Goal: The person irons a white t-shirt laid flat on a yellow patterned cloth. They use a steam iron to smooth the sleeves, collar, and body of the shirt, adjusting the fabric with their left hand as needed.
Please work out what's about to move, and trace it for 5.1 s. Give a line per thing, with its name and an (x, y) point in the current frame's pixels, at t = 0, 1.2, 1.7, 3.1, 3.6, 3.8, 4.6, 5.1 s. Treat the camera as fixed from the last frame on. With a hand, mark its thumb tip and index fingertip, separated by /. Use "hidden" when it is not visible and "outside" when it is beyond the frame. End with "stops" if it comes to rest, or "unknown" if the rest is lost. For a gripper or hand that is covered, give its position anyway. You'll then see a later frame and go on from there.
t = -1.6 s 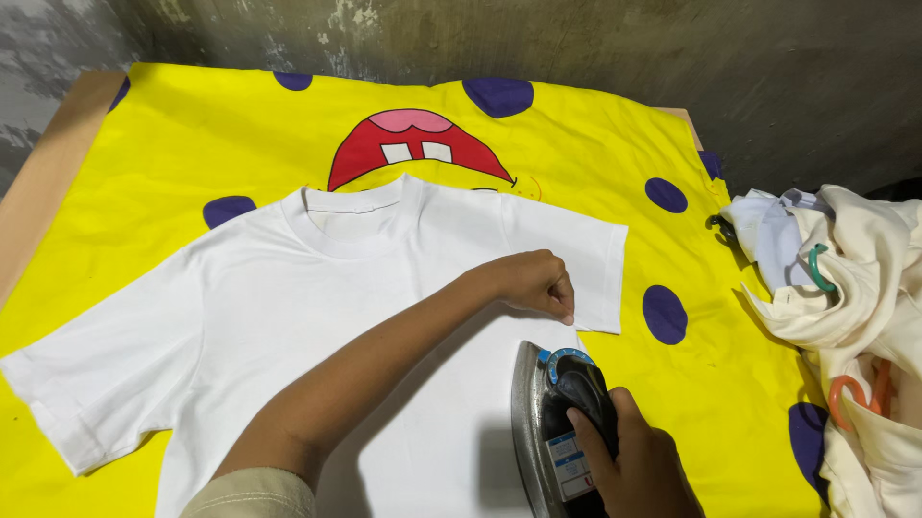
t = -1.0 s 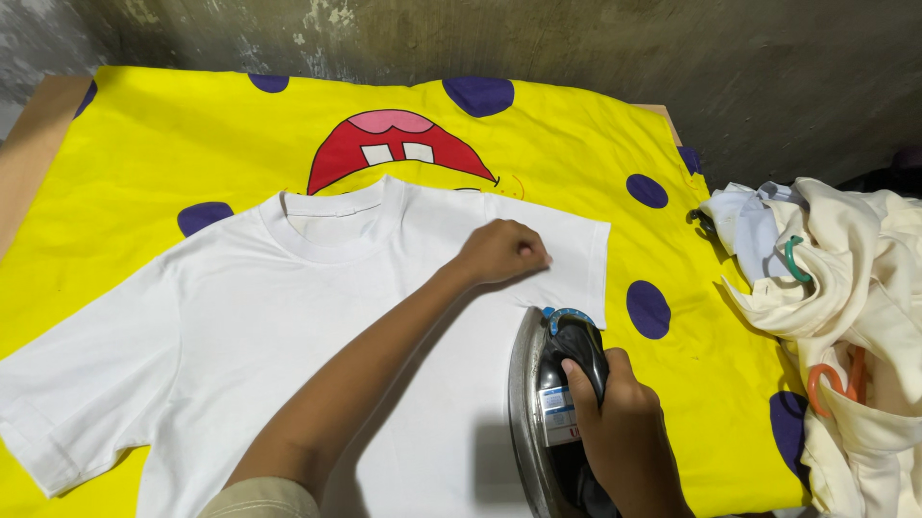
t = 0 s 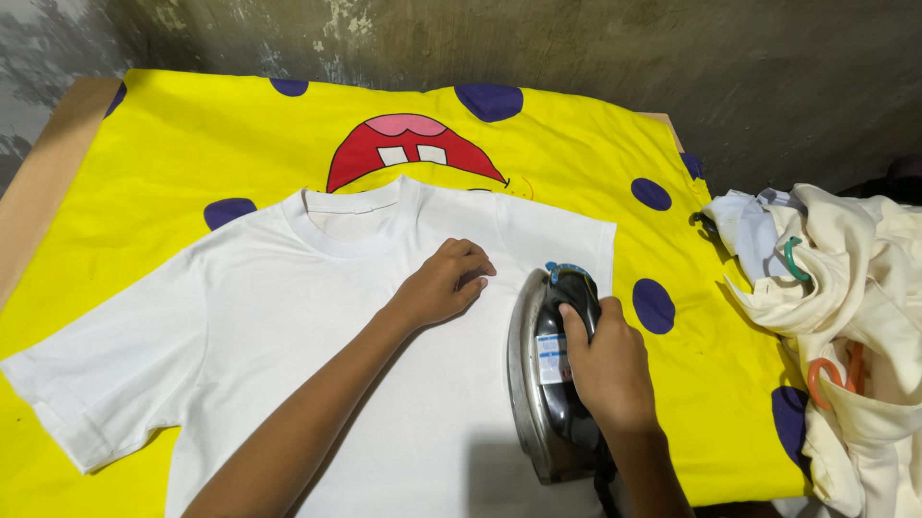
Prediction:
black and silver clothes iron: (556, 371) (572, 359) (579, 272) (574, 384) (541, 405) (519, 356) (476, 295) (617, 338)
left hand: (483, 284)/(488, 277) (477, 280)/(482, 276) (477, 276)/(482, 275) (466, 336)/(453, 281) (390, 305)/(370, 255) (382, 295)/(352, 247) stops
right hand: (566, 307)/(596, 316) (588, 308)/(592, 318) (592, 208)/(596, 220) (573, 320)/(578, 333) (530, 345)/(540, 365) (502, 298)/(520, 321) (471, 252)/(464, 251) (615, 298)/(629, 305)

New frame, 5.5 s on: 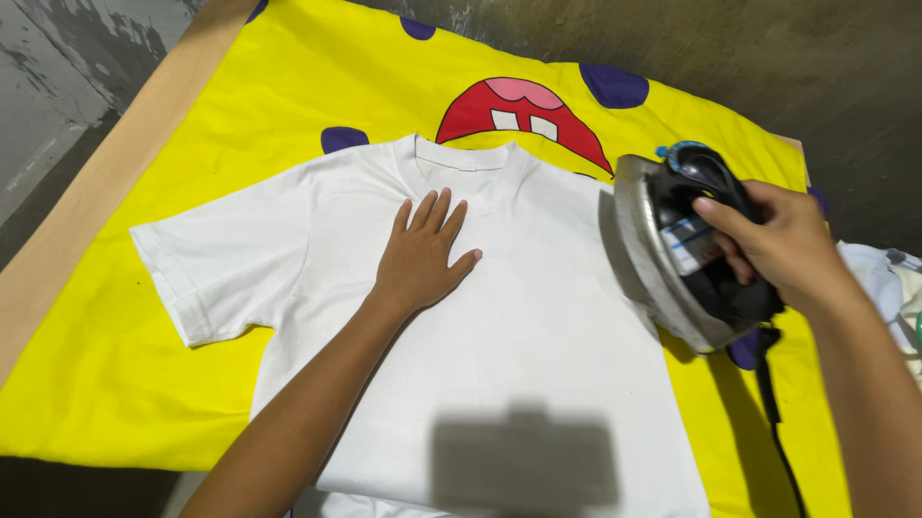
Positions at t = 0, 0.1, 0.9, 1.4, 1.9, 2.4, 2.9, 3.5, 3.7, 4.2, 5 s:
black and silver clothes iron: (694, 248) (659, 244) (585, 244) (594, 247) (591, 243) (584, 245) (583, 245) (581, 239) (580, 215) (582, 233) (578, 262)
left hand: (478, 254)/(460, 201) (477, 257)/(460, 204) (585, 280)/(583, 277) (651, 355)/(658, 379) (642, 345)/(646, 358) (604, 338)/(626, 346) (632, 333)/(633, 354) (613, 322)/(640, 324) (601, 284)/(627, 285) (581, 307)/(610, 319) (589, 357)/(604, 384)
right hand: (702, 206)/(715, 226) (669, 192)/(678, 214) (632, 341)/(632, 356) (662, 384)/(654, 366) (659, 412)/(649, 421) (641, 417)/(646, 419) (639, 427)/(641, 423) (621, 418)/(620, 420) (615, 372)/(614, 378) (584, 410)/(583, 405) (585, 437)/(575, 442)

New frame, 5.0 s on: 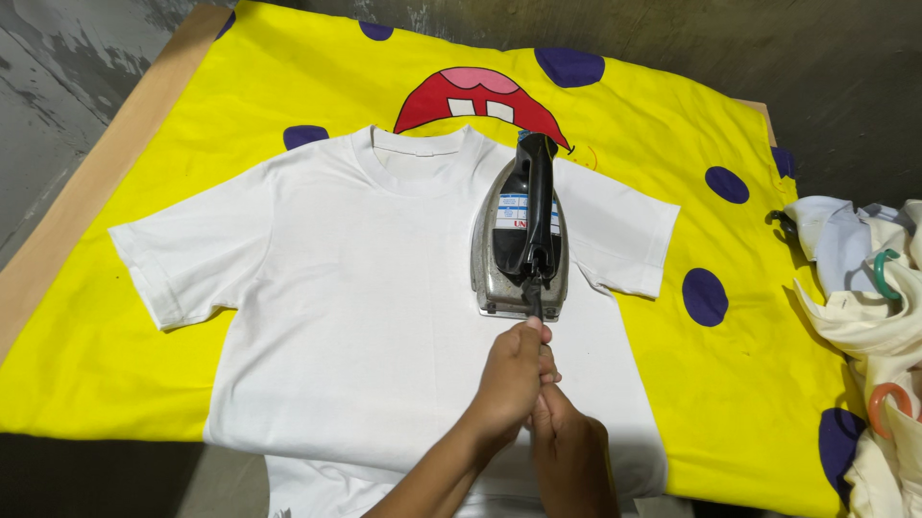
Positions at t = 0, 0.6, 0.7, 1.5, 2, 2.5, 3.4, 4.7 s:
black and silver clothes iron: (521, 227) (528, 216) (528, 232) (570, 327) (675, 353) (611, 340) (511, 301) (495, 309)
left hand: (535, 316)/(552, 341) (549, 295)/(566, 321) (572, 318)/(587, 333) (457, 253)/(460, 234) (524, 326)/(529, 263) (457, 296)/(453, 240) (413, 246)/(399, 202) (408, 243)/(399, 202)
right hand: (537, 392)/(531, 400) (558, 394)/(558, 405) (586, 422)/(584, 425) (582, 302)/(612, 252) (690, 329)/(736, 280) (616, 313)/(648, 259) (499, 269)/(520, 239) (489, 284)/(509, 260)

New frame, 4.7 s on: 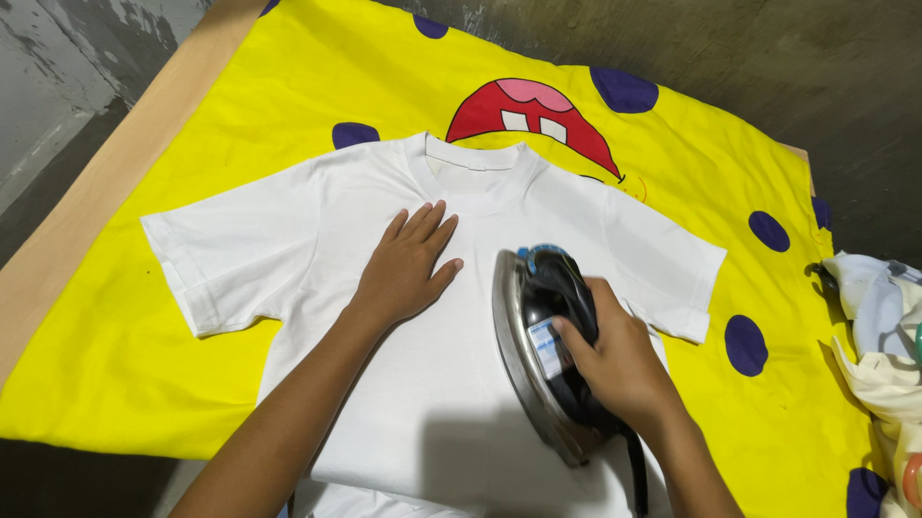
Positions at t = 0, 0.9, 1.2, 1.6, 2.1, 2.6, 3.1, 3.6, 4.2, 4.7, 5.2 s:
black and silver clothes iron: (556, 350) (525, 295) (552, 367) (527, 326) (516, 316) (523, 328) (512, 303) (519, 306) (521, 310) (542, 332) (511, 330)
left hand: (459, 262)/(451, 218) (432, 236)/(415, 195) (425, 239)/(410, 193) (414, 235)/(406, 199) (560, 297)/(561, 271) (585, 292)/(554, 301) (566, 257)/(536, 265) (565, 256)/(538, 261) (564, 252)/(543, 262) (525, 250)/(534, 235) (352, 204)/(357, 197)
right hand: (554, 323)/(573, 297) (519, 264)/(538, 241) (552, 339)/(566, 309) (522, 292)/(541, 271) (624, 408)/(621, 430) (634, 494)/(626, 497) (621, 493)/(616, 501) outside outside (685, 429)/(686, 416) (524, 312)/(532, 239)

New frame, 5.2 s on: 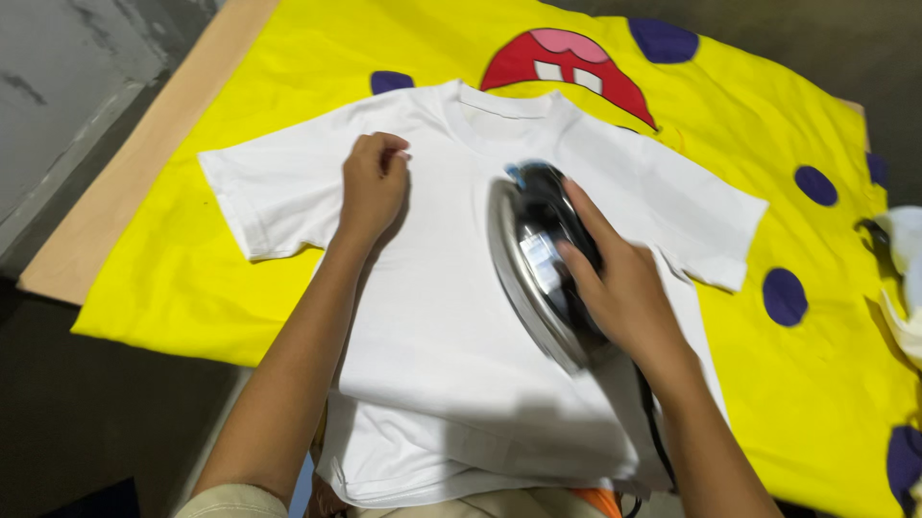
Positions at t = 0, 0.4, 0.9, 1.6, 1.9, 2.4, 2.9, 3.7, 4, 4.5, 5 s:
black and silver clothes iron: (547, 266) (598, 334) (496, 217) (479, 146) (475, 115) (479, 124) (496, 157) (551, 229) (600, 202) (578, 134) (589, 136)
left hand: (397, 154)/(402, 148) (401, 157)/(407, 149) (410, 169)/(402, 134) (414, 152)/(401, 118) (414, 149)/(399, 115) (380, 125)/(366, 111) (364, 120)/(350, 117) (368, 116)/(349, 101) (496, 156)/(501, 131) (513, 143)/(509, 139) (492, 125)/(472, 92)
right hand: (561, 249)/(572, 178) (618, 328)/(627, 265) (503, 193)/(505, 127) (489, 120)/(495, 56) (478, 83)/(483, 16) (484, 94)/(491, 29) (504, 130)/(512, 63) (568, 203)/(585, 134) (618, 186)/(650, 125) (588, 111)/(614, 51) (604, 109)/(630, 48)

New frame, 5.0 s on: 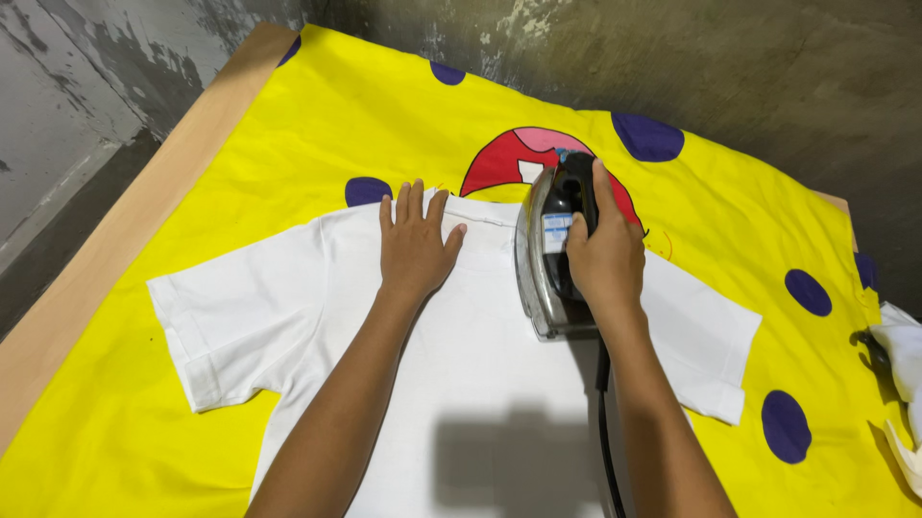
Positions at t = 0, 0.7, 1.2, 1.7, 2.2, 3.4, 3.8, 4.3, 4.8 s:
black and silver clothes iron: (563, 246) (552, 234) (546, 227) (552, 247) (569, 377) (498, 458) (574, 485) (510, 453) (574, 489)
left hand: (462, 226)/(441, 191) (408, 283)/(388, 232) (468, 394)/(470, 327) (447, 359)/(446, 307) (423, 314)/(413, 267) (481, 278)/(483, 255) (534, 266)/(546, 227) (529, 241)/(545, 212) (380, 262)/(373, 211)
right hand: (577, 220)/(601, 160) (562, 207)/(584, 149) (559, 198)/(580, 143) (563, 219)/(585, 159) (585, 353)/(602, 285) (496, 442)/(512, 433) (570, 470)/(583, 459) (504, 444)/(519, 438) (582, 478)/(598, 467)

